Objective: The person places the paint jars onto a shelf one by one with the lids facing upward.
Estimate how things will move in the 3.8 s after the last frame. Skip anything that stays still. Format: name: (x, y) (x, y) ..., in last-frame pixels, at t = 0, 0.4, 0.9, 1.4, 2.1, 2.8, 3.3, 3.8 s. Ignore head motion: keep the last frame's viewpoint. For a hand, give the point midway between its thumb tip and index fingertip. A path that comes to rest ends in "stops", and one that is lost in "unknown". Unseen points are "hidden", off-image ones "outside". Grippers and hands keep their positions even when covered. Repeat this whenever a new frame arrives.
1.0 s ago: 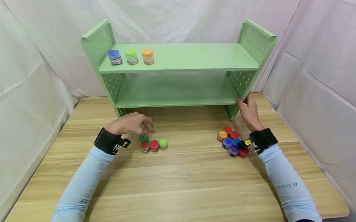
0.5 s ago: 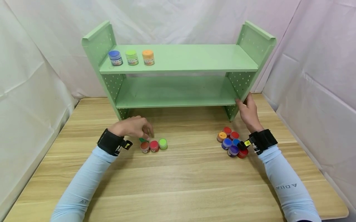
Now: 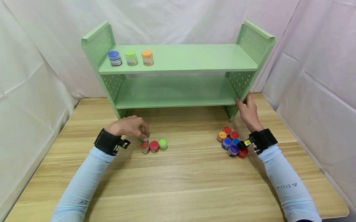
dark green paint jar: (143, 139) (147, 136) (151, 130) (151, 128) (152, 129) (152, 128) (153, 120) (158, 107)
left hand: (147, 139) (149, 135) (152, 128) (152, 130) (153, 130) (155, 130) (155, 123) (159, 107)

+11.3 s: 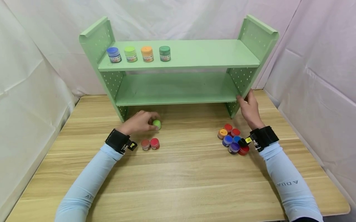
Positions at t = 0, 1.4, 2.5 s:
lime green paint jar: (157, 125) (161, 115) (176, 76)
left hand: (159, 125) (162, 116) (179, 76)

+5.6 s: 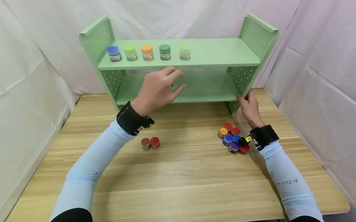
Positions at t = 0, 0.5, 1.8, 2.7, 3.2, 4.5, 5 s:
red paint jar: (155, 142) (155, 142) (157, 140) (158, 126) (158, 126) (159, 122) (160, 116)
left hand: (184, 81) (172, 112) (156, 142) (159, 127) (159, 126) (161, 124) (162, 117)

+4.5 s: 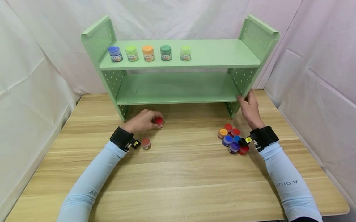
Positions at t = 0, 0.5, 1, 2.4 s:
red paint jar: (159, 123) (161, 116) (177, 103) (209, 59)
left hand: (162, 124) (163, 118) (179, 105) (211, 60)

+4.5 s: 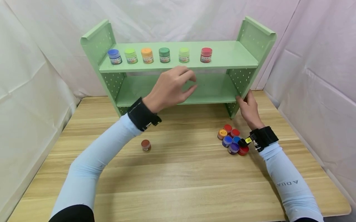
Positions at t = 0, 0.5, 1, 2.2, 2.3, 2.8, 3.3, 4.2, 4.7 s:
reddish-brown paint jar: (146, 146) (146, 146) (146, 146) (145, 146) (145, 146) (147, 144) (155, 138) (161, 132) (161, 131)
left hand: (195, 84) (168, 118) (160, 124) (150, 144) (149, 145) (150, 144) (157, 137) (161, 134) (162, 132)

